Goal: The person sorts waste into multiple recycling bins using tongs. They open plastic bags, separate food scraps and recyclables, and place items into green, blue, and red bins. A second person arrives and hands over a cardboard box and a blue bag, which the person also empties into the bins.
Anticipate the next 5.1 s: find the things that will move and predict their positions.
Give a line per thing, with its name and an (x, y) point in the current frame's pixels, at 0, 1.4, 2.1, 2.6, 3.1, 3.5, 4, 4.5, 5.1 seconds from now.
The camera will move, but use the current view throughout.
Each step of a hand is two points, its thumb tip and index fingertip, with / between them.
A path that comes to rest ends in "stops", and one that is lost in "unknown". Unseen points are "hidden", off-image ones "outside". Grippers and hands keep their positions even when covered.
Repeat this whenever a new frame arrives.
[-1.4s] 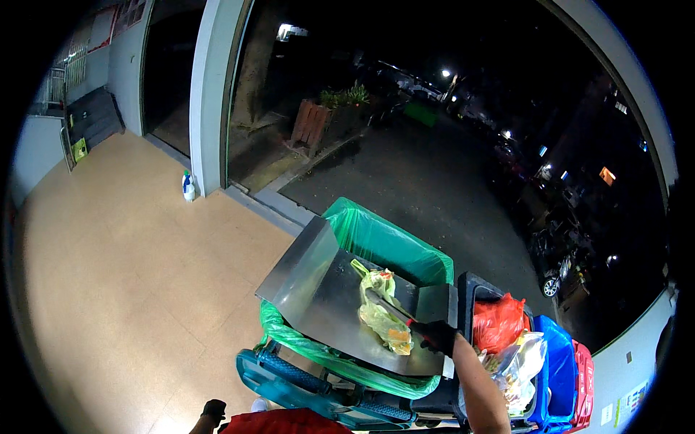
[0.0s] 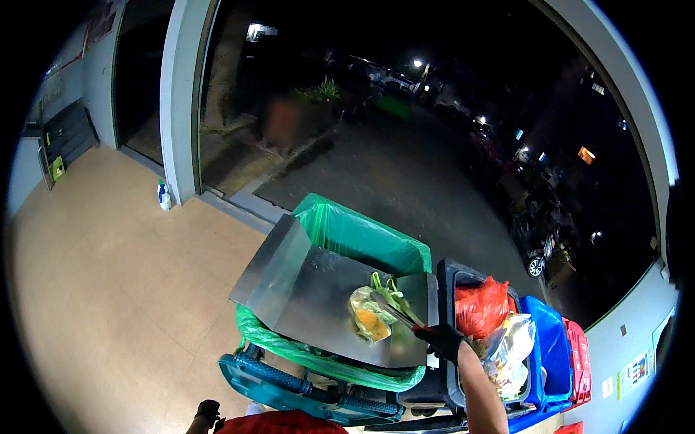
metal tongs with red handles: (400, 315) (396, 282) (483, 303) (476, 360) (469, 349) (481, 372) (531, 406) (524, 402) (550, 372)
yellow-green plastic bag: (377, 309) (385, 262) (477, 256) (470, 336) (462, 335) (467, 331) stops
clear plastic bag of mixed waste: (507, 349) (507, 349) (507, 349) (507, 349) (507, 349) (507, 349) (507, 349) (506, 357) (512, 363)
left hand: (217, 405)/(220, 409) (223, 385)/(226, 386) (259, 369)/(261, 370) (265, 380)/(267, 380) (277, 394)/(279, 394) (359, 423)/(365, 421) (513, 336)/(508, 327) (508, 324)/(500, 320) (500, 379)/(497, 374)
right hand: (416, 334)/(425, 342) (404, 296)/(404, 296) (479, 320)/(487, 314) (473, 371)/(479, 369) (465, 349)/(477, 347) (477, 389)/(489, 382) (524, 427)/(527, 423) (520, 419)/(524, 417) (546, 390)/(545, 388)

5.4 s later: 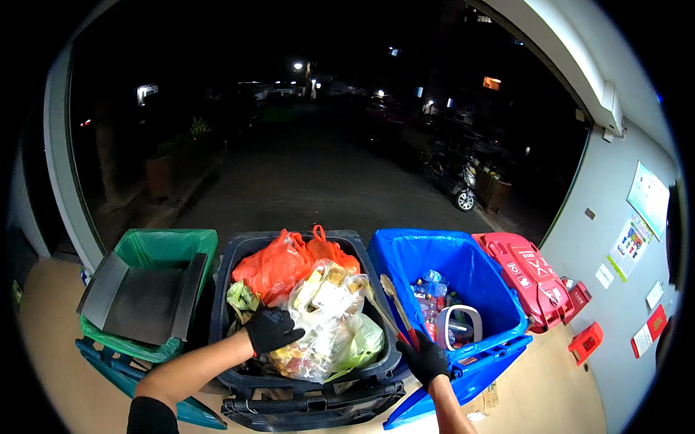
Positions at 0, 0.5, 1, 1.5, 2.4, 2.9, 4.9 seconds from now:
metal tongs with red handles: (393, 315) (404, 328) (397, 353) (391, 359) (391, 361) (414, 348) (376, 358)
clear plastic bag of mixed waste: (317, 320) (313, 324) (318, 319) (313, 333) stops
small brown cardboard box: (335, 289) (335, 289) (335, 289) (354, 293) (411, 255) hidden hidden
left hand: (298, 337)/(284, 332) (329, 314)/(324, 312) (347, 338)/(338, 332) (334, 305)/(354, 278) (395, 267)/(404, 252) (299, 287)/(289, 268) (298, 311)/(291, 306)
right hand: (400, 345)/(415, 332) (415, 357)/(422, 350) (405, 374)/(413, 368) (400, 382)/(408, 372) (402, 386)/(413, 371) (424, 382)/(439, 365) (392, 380)/(400, 363)

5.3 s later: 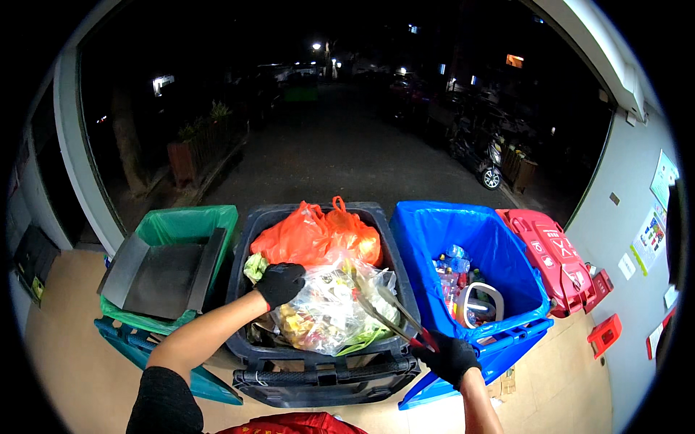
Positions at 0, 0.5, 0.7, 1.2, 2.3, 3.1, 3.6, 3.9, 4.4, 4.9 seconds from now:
metal tongs with red handles: (400, 319) (391, 341) (413, 329) (397, 340) (392, 335) (387, 334) (385, 331) (385, 330) (390, 320) (388, 325)
clear lid with white knob: hidden hidden hidden hidden (327, 241) (243, 259) (238, 269) (254, 279) stops
left hand: (300, 281)/(297, 275) (343, 268)/(344, 256) (328, 303)/(325, 295) (334, 307)/(344, 298) (323, 258)/(327, 230) (241, 256)/(239, 249) (238, 256)/(231, 248) (262, 268)/(257, 255) (250, 275)/(250, 273) (338, 241)/(326, 223)
right hand: (413, 352)/(423, 339) (409, 366)/(418, 351) (425, 361)/(437, 342) (411, 365)/(420, 353) (408, 367)/(420, 347) (403, 363)/(416, 345) (400, 362)/(416, 345) (399, 359)/(416, 344) (408, 351)/(425, 333) (407, 358)/(422, 337)

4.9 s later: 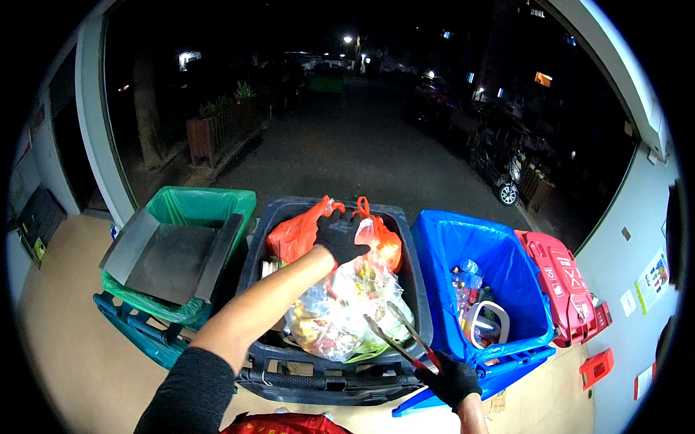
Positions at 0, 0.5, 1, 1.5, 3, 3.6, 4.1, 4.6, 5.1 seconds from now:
metal tongs with red handles: (404, 339) (385, 371) (315, 300) (162, 280) (166, 263) (180, 275) (228, 278) (199, 275) (192, 265)
clear plastic bag of mixed waste: (342, 304) (337, 293) (231, 194) (146, 218) (145, 251) (148, 247) (158, 248) stops
red wrapper: hidden hidden (280, 171) hidden (158, 244) (173, 252) (227, 240) (275, 270) (275, 270)
left hand: (362, 246)/(351, 225) (336, 164)/(338, 174) (214, 50)/(216, 57) (165, 115)/(168, 115) (124, 253)/(127, 234) (127, 254)/(132, 237) (141, 255)/(147, 238) (137, 266)/(144, 250) (131, 267)/(136, 250)
right hand: (419, 374)/(435, 354) (416, 403)/(424, 379) (333, 347)/(356, 318) (170, 307)/(182, 288) (175, 285)/(190, 266) (190, 304)/(201, 294) (232, 323)/(245, 318) (203, 311)/(223, 294) (197, 284)/(209, 280)

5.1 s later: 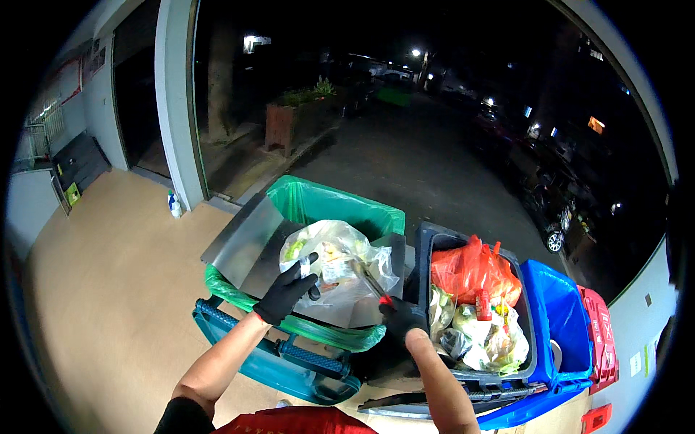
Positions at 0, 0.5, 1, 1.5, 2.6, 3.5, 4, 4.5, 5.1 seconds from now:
metal tongs with red handles: (371, 283) (383, 283) (382, 280) (390, 301) (468, 338) (328, 274) (367, 282) (358, 289) (318, 296)
crumpled white and blue paper: hidden hidden hidden (354, 281) (452, 336) (453, 327) stops
left hand: (313, 281)/(317, 258) (324, 273)/(329, 255) (321, 273)/(325, 254) (330, 259)/(334, 243) (313, 265)/(312, 235) (304, 266)/(306, 235) (299, 266)/(302, 245) (288, 283)/(293, 262) (281, 288)/(284, 262)
right hand: (382, 306)/(388, 302) (396, 310)/(403, 312) (389, 299)/(395, 299) (410, 318)/(401, 326) (470, 361)/(476, 358) (343, 288)/(357, 271) (386, 306)/(393, 297) (375, 308)/(381, 300) (331, 318)/(347, 304)

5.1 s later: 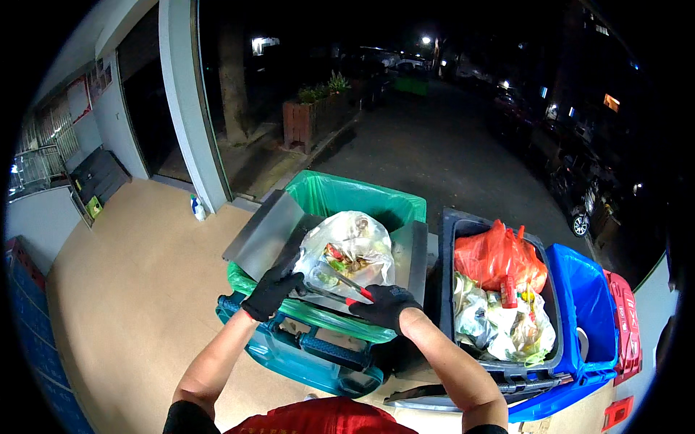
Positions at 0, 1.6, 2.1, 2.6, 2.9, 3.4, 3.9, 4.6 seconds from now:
metal tongs with red handles: (339, 286) (489, 281) (379, 244) (373, 250) (411, 242) (367, 267) (351, 252) (388, 261)
pale blue printed packet: (320, 276) (502, 309) stops
left hand: (301, 280)/(304, 254) (318, 256)/(324, 252) (318, 243)/(321, 219) (318, 242)/(320, 225) (321, 239)/(324, 219) (328, 248)/(329, 227) (317, 258)/(316, 229) (327, 245)/(328, 221)
right hand: (352, 308)/(369, 294) (505, 318)/(508, 309) (384, 264)/(398, 254) (390, 266)/(396, 262) (424, 265)/(431, 254) (384, 282)/(401, 264) (360, 255)/(368, 247) (402, 279)/(413, 267)

